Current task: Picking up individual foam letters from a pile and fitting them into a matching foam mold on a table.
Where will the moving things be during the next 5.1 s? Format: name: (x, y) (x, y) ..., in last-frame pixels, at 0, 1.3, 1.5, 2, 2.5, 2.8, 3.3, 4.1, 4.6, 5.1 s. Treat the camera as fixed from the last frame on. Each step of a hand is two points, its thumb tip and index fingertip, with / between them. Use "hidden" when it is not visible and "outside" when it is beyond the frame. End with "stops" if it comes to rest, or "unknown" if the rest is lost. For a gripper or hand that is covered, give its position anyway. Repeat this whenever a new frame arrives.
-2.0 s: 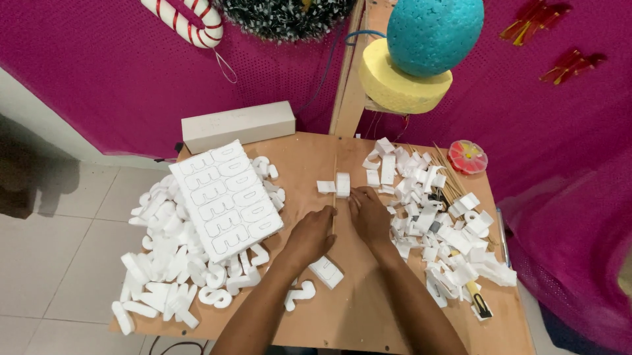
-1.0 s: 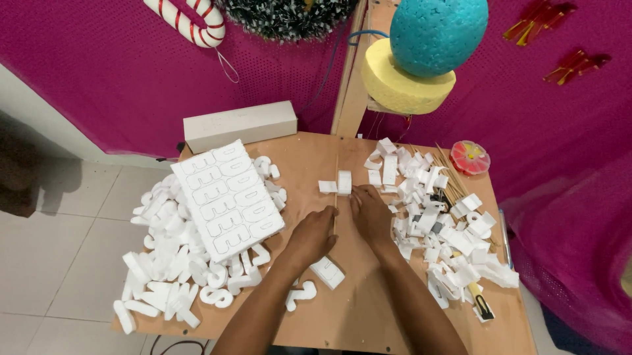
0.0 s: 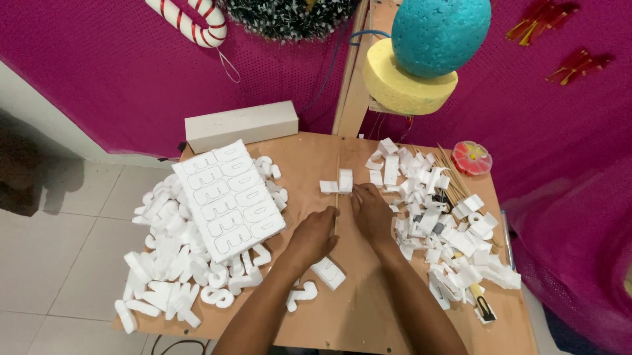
white foam letter D: (346, 180) (347, 175) (347, 176) (363, 169) (393, 218) (374, 236) (368, 230) (366, 230) (350, 223) (296, 209)
left hand: (330, 242)/(336, 217) (330, 240)/(336, 214) (330, 241)/(336, 213) (329, 240)/(336, 215) (364, 252)/(362, 222) (370, 256)/(375, 215) (366, 248)/(368, 214) (364, 248)/(365, 208) (285, 260)/(281, 216) (251, 248)/(257, 227)
right hand: (355, 194)/(351, 188) (362, 167)/(359, 161) (345, 164)/(353, 158) (366, 162)/(374, 156) (407, 216)/(397, 201) (385, 228)/(375, 215) (369, 236)/(368, 213) (370, 233)/(365, 214) (353, 224)/(352, 207) (298, 209)/(305, 193)

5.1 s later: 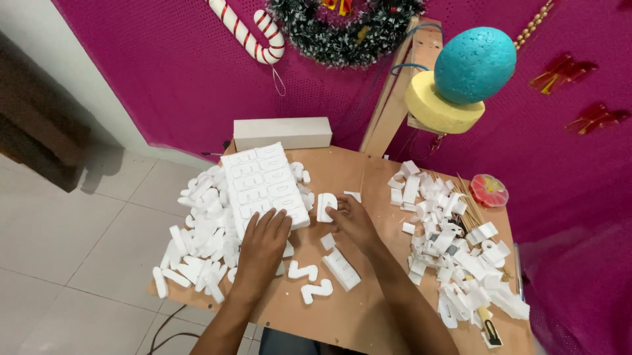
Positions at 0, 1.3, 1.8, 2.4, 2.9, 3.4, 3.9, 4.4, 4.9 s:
white foam letter D: (327, 207) (306, 203) stops
small white foam offcut: (354, 196) (354, 196) (354, 196) (356, 197) (363, 228) hidden hidden hidden hidden
small white foam offcut: (328, 241) (328, 241) (328, 241) hidden hidden (332, 242) (356, 250) hidden hidden
left hand: (280, 238)/(289, 219) (336, 252)/(339, 238) (419, 289)/(427, 278) (344, 216)/(349, 192) (354, 239)/(357, 223) (328, 249)/(334, 236) (336, 254)/(351, 245) (363, 306)/(356, 264) (358, 284)/(356, 263)
right hand: (327, 209)/(334, 198) (421, 222)/(412, 242) (455, 228)/(439, 242) (368, 244)/(367, 236) (371, 237)/(375, 221) (428, 232)/(439, 216) (366, 254)/(365, 232) (433, 233)/(444, 220) (353, 242)/(351, 229)

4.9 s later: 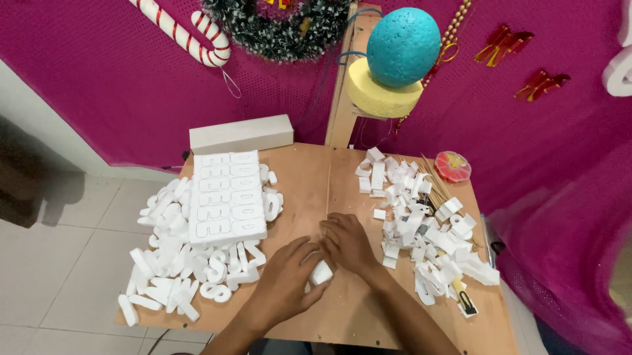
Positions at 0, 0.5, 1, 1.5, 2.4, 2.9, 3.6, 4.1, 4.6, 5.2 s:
oblong white foam block: (320, 272) (328, 218) (326, 208) (311, 190) (325, 191) (328, 194) stops
left hand: (329, 279)/(325, 258) (334, 233)/(330, 205) (336, 227)/(315, 190) (310, 215)/(308, 192) (331, 215)/(325, 194) (327, 218)/(327, 198) (329, 220)/(331, 200) stops
right hand: (325, 236)/(322, 224) (326, 251)/(323, 249) (341, 231)/(343, 219) (339, 237)/(331, 225) (340, 232)/(336, 211) stops

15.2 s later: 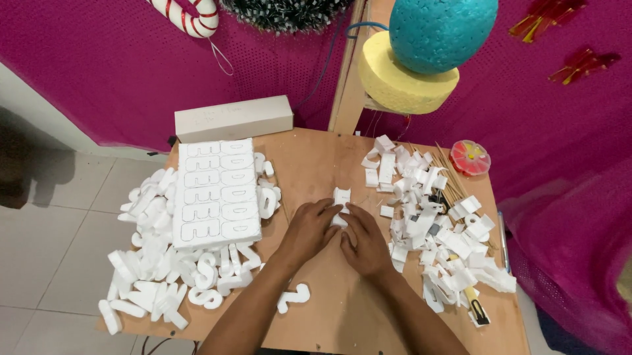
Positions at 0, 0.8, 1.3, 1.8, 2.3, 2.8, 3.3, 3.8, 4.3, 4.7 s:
right hand: (345, 233)/(340, 214) (348, 230)/(343, 213) (346, 229)/(346, 210) (347, 228)/(347, 211) (346, 228)/(347, 210) (346, 227)/(347, 210) (346, 226)/(348, 208) stops

